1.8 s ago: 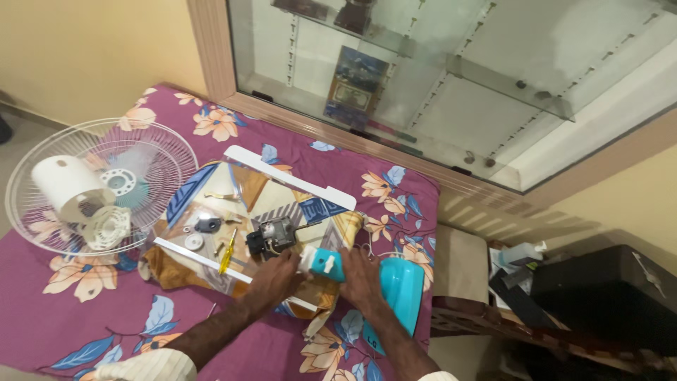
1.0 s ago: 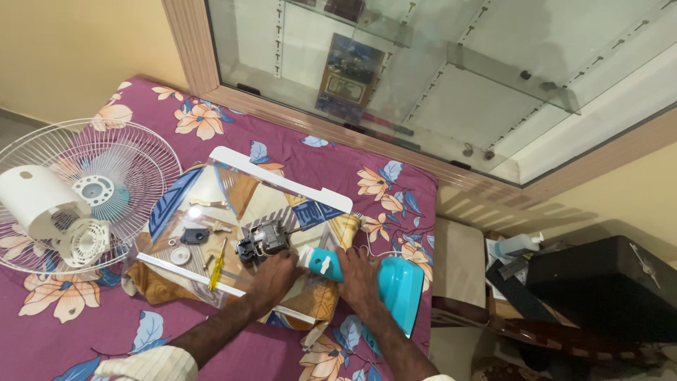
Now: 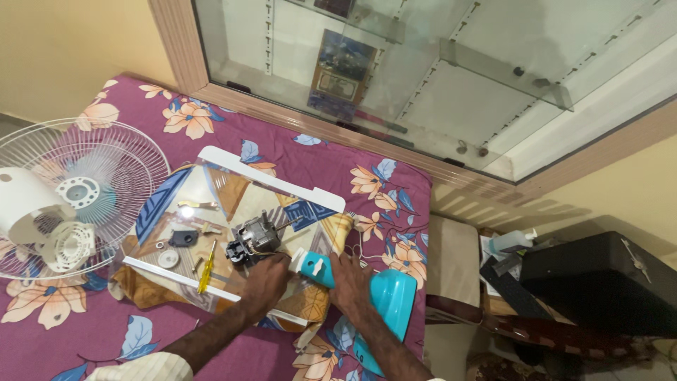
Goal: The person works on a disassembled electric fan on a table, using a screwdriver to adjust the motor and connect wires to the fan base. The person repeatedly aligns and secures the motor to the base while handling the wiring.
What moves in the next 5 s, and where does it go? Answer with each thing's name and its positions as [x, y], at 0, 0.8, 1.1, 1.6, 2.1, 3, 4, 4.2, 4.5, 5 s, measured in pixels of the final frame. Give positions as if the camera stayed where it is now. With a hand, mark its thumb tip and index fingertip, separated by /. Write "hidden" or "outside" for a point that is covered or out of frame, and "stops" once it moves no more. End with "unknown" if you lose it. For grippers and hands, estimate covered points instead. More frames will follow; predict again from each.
teal fan base with neck: [378, 296] [378, 298] [377, 300] [377, 296] [381, 289] [380, 290] [376, 286] [375, 284] stops
left hand: [291, 275]/[289, 267] [287, 280]/[288, 270] [292, 283]/[289, 277] [293, 283]/[286, 275] [302, 283]/[296, 271] [302, 282]/[300, 268] [289, 283]/[287, 271] [291, 284]/[288, 269] [294, 290]/[293, 273] [272, 303]/[272, 289]
right hand: [336, 292]/[333, 257] [335, 298]/[332, 261] [334, 297]/[334, 263] [335, 297]/[332, 264] [323, 287]/[337, 263] [323, 276]/[324, 256] [340, 288]/[332, 250] [338, 284]/[331, 249] [337, 290]/[333, 248] [337, 292]/[340, 250]

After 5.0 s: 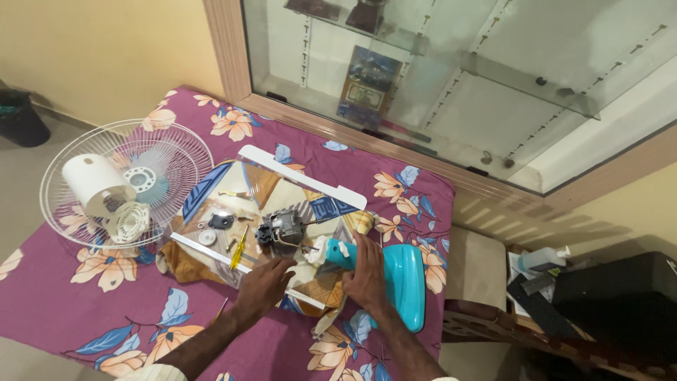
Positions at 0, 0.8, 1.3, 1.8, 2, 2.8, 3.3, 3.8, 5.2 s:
left hand: [293, 276]/[294, 264] [222, 255]/[222, 252] [223, 250]/[222, 250] [222, 244]/[225, 235] [222, 234]/[226, 225] [286, 238]/[290, 234] [291, 237]/[297, 237] [296, 240]/[300, 237] [274, 231]/[275, 242]
right hand: [352, 271]/[356, 231] [247, 264]/[245, 248] [233, 256]/[231, 235] [236, 230]/[240, 227] [245, 231]/[248, 220] [294, 253]/[299, 240] [303, 251]/[307, 243] [305, 245]/[310, 238] [289, 260]/[292, 255]

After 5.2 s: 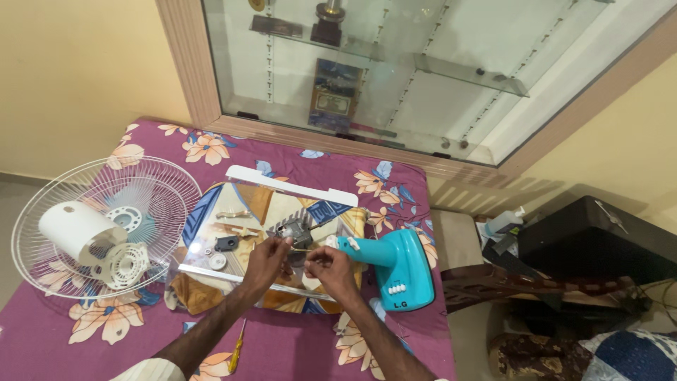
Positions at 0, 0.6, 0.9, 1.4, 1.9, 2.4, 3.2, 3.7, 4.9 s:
left hand: [288, 239]/[289, 250] [291, 257]/[299, 257] [313, 248]/[318, 250] [323, 254]/[324, 246] [318, 255]/[322, 248] [318, 243]/[322, 233] [328, 252]/[326, 251] [342, 274]/[338, 261] [335, 264]/[343, 239]
right hand: [307, 264]/[308, 259] [332, 263]/[333, 257] [356, 250]/[358, 244] [348, 245]/[346, 237] [347, 250]/[343, 239] [351, 246]/[350, 234] [350, 258]/[355, 242] [353, 279]/[343, 261] [350, 262]/[344, 264]

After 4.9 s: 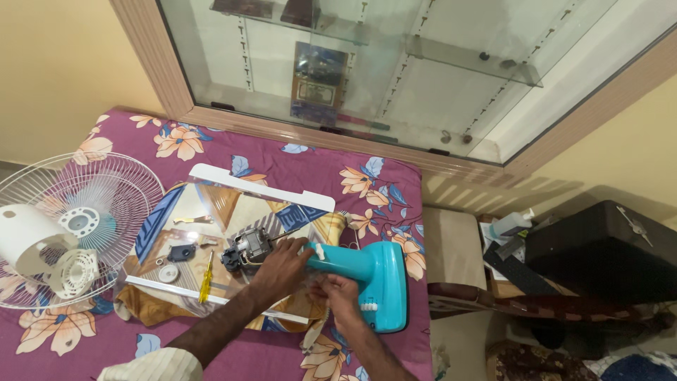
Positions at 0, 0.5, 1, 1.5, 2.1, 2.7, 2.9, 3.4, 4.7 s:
left hand: [302, 277]/[311, 249] [297, 276]/[314, 257] [297, 273]/[319, 254] [301, 278]/[318, 257] [301, 280]/[320, 257] [295, 282]/[315, 260] [300, 280]/[320, 259] [298, 281]/[317, 259] [311, 263]/[311, 250]
right hand: [319, 275]/[313, 276] [312, 267]/[311, 260] [307, 265]/[305, 262] [310, 266]/[310, 261] [306, 263]/[307, 253] [302, 271]/[301, 262] [303, 265]/[303, 257] [305, 270]/[304, 262] [326, 272]/[324, 273]

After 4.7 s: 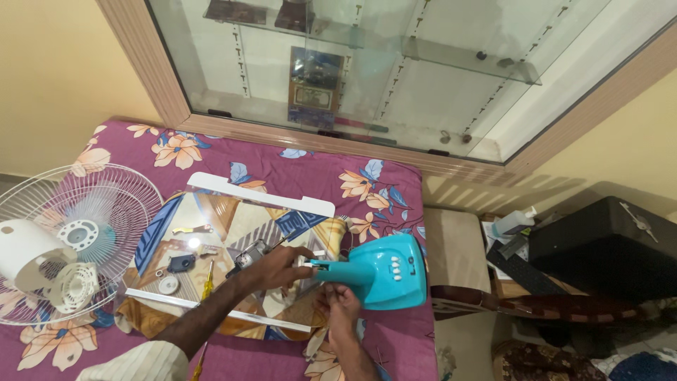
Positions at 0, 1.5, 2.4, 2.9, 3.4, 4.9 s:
teal fan base with neck: [372, 273] [360, 264] stops
left hand: [311, 272]/[311, 258] [297, 265]/[301, 281] [301, 264]/[302, 278] stops
right hand: [327, 280]/[325, 281] [312, 272]/[311, 266] [312, 276]/[311, 266] [312, 275]/[312, 266] [312, 279]/[313, 268] [331, 284]/[323, 276]

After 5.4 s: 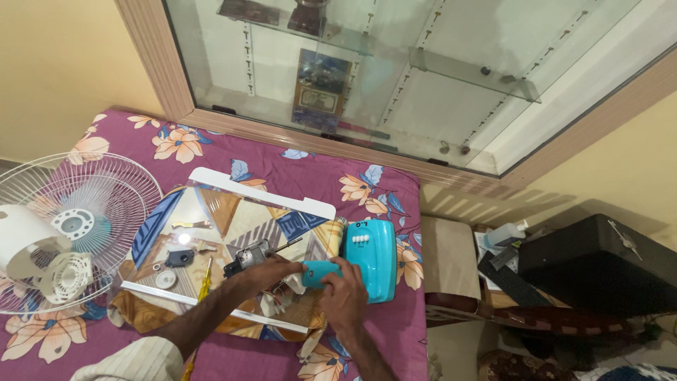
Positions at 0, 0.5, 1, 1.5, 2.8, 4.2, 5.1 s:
teal fan base with neck: [363, 266] [367, 264] [380, 287] [376, 311] [376, 282] [371, 286] [371, 286]
yellow-handled screwdriver: [189, 365] [189, 365] [189, 365] [189, 365] [189, 365] [182, 376] [282, 321]
left hand: [305, 267]/[301, 281] [307, 278]/[297, 278] [307, 289]/[317, 263] [299, 278]/[322, 272] [271, 298]/[293, 276] [209, 345]/[196, 336] [272, 311]/[269, 316]
right hand: [331, 286]/[324, 279] [327, 294]/[317, 262] [323, 288]/[328, 258] [327, 308]/[331, 276] [360, 297]/[352, 268] [241, 350]/[231, 334] [264, 326]/[271, 305]

